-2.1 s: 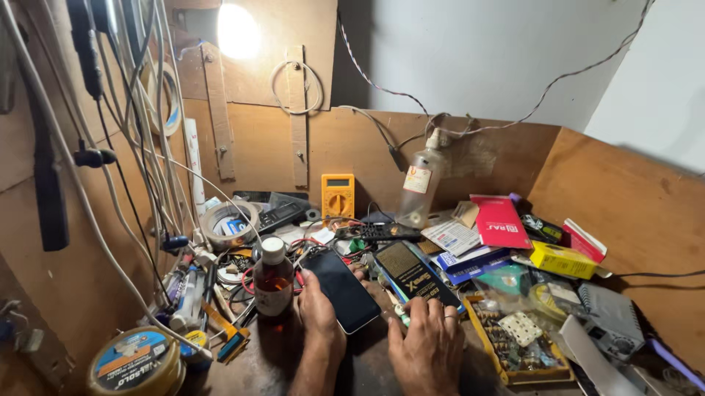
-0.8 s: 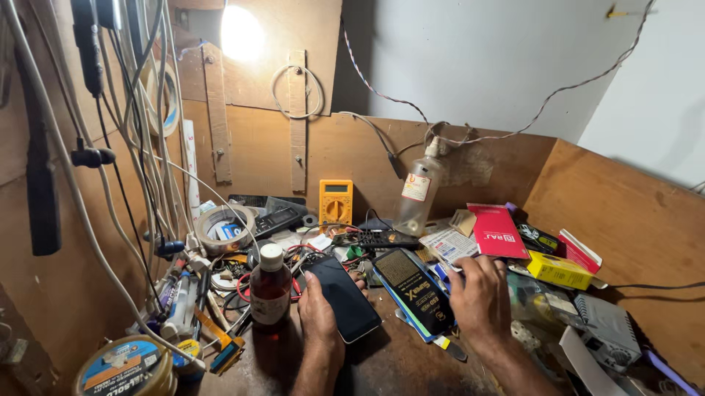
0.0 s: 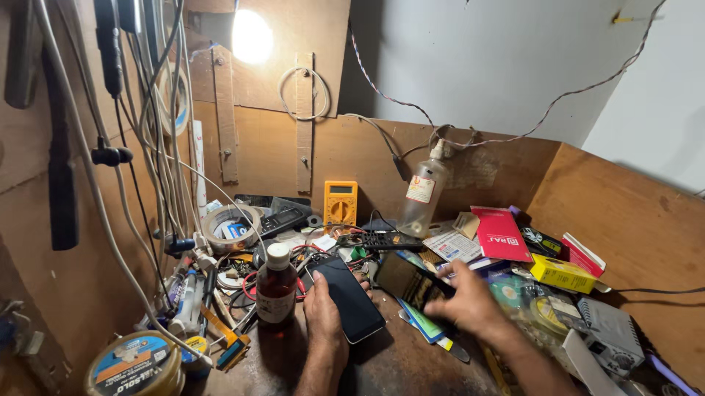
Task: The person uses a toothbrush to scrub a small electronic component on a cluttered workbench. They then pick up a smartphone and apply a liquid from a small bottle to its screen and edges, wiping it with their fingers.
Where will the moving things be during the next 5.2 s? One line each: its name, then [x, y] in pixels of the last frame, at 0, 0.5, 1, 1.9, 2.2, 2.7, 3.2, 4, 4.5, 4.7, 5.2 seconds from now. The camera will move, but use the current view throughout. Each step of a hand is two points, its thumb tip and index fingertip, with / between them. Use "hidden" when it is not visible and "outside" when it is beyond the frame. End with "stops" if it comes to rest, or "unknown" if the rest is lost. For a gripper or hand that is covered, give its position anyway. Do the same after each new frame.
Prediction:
black smartphone: [347, 299] [348, 293] [354, 285] [360, 276] [357, 272] [351, 264] [353, 264] [357, 266] stops
black and gold screen protector: [414, 285] [420, 285] [428, 270] [448, 263] [438, 264] [433, 262] [429, 261] stops
left hand: [313, 271]/[350, 275] [352, 293]/[340, 279] [354, 278]/[342, 263] [368, 296]/[351, 267] [366, 291]/[348, 258] [360, 285]/[348, 259] [360, 285]/[347, 260] [364, 287]/[349, 260] [366, 292]/[353, 263] [364, 291]/[352, 265] [360, 287]/[348, 265]
right hand: [424, 306]/[440, 274] [418, 263]/[420, 255] [405, 299]/[411, 319] [410, 288]/[406, 296] [402, 286]/[403, 292] [392, 289]/[393, 292] [391, 291]/[394, 291] [390, 289]/[391, 291] [392, 289]/[394, 290] [390, 292]/[392, 297] [389, 298]/[391, 301]

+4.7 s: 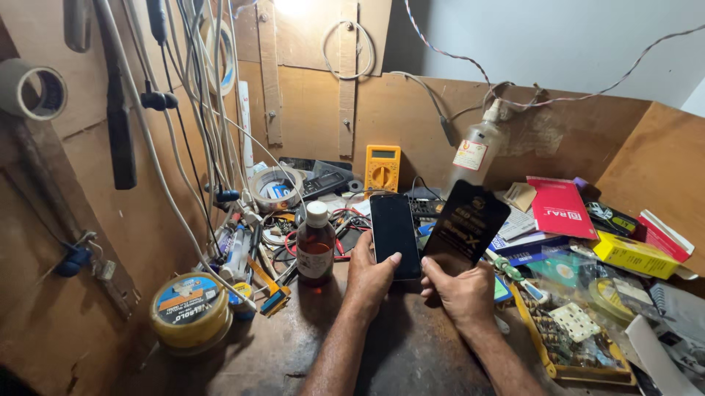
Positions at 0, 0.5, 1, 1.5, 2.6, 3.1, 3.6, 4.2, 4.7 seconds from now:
black and gold screen protector: [465, 231] [463, 231] [465, 232] [465, 231] [462, 195] [451, 166] [451, 159] [448, 191] [451, 218]
right hand: [425, 259]/[428, 264] [424, 264]/[426, 268] [423, 268]/[428, 268] [426, 267]/[429, 271] [430, 235]/[429, 242] [427, 210]/[427, 216] [429, 204]/[429, 211] [426, 236]/[429, 247] [425, 263]/[427, 270]

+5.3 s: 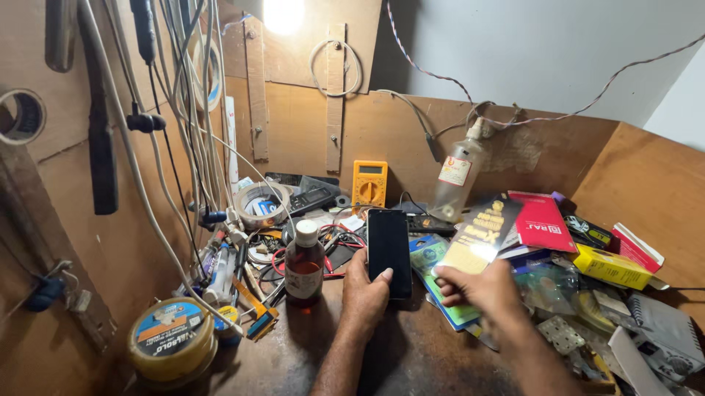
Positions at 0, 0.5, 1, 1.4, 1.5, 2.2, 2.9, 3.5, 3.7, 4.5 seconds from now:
black smartphone: [389, 254] [387, 254] [385, 252] [385, 253] [385, 253] [375, 249] stops
black and gold screen protector: [480, 236] [483, 261] [466, 271] stops
flat metal pry tool: [476, 331] [476, 331] [478, 331] [479, 331] [486, 331] [443, 283] [424, 262] [441, 293] [428, 312] [419, 307]
left hand: [390, 270]/[381, 249] [389, 270]/[378, 251] [388, 270]/[378, 252] [388, 269]/[376, 251] [388, 269]/[376, 250] [381, 266]/[370, 244] [382, 264]/[372, 242] stops
right hand: [439, 271]/[441, 274] [465, 294]/[485, 284] [465, 335]/[491, 332] [480, 339]/[498, 333] [490, 341]/[502, 327] [457, 264]/[459, 243] [428, 254]/[422, 243] [440, 287]/[458, 272] [432, 312]/[434, 294] [414, 312]/[431, 308]

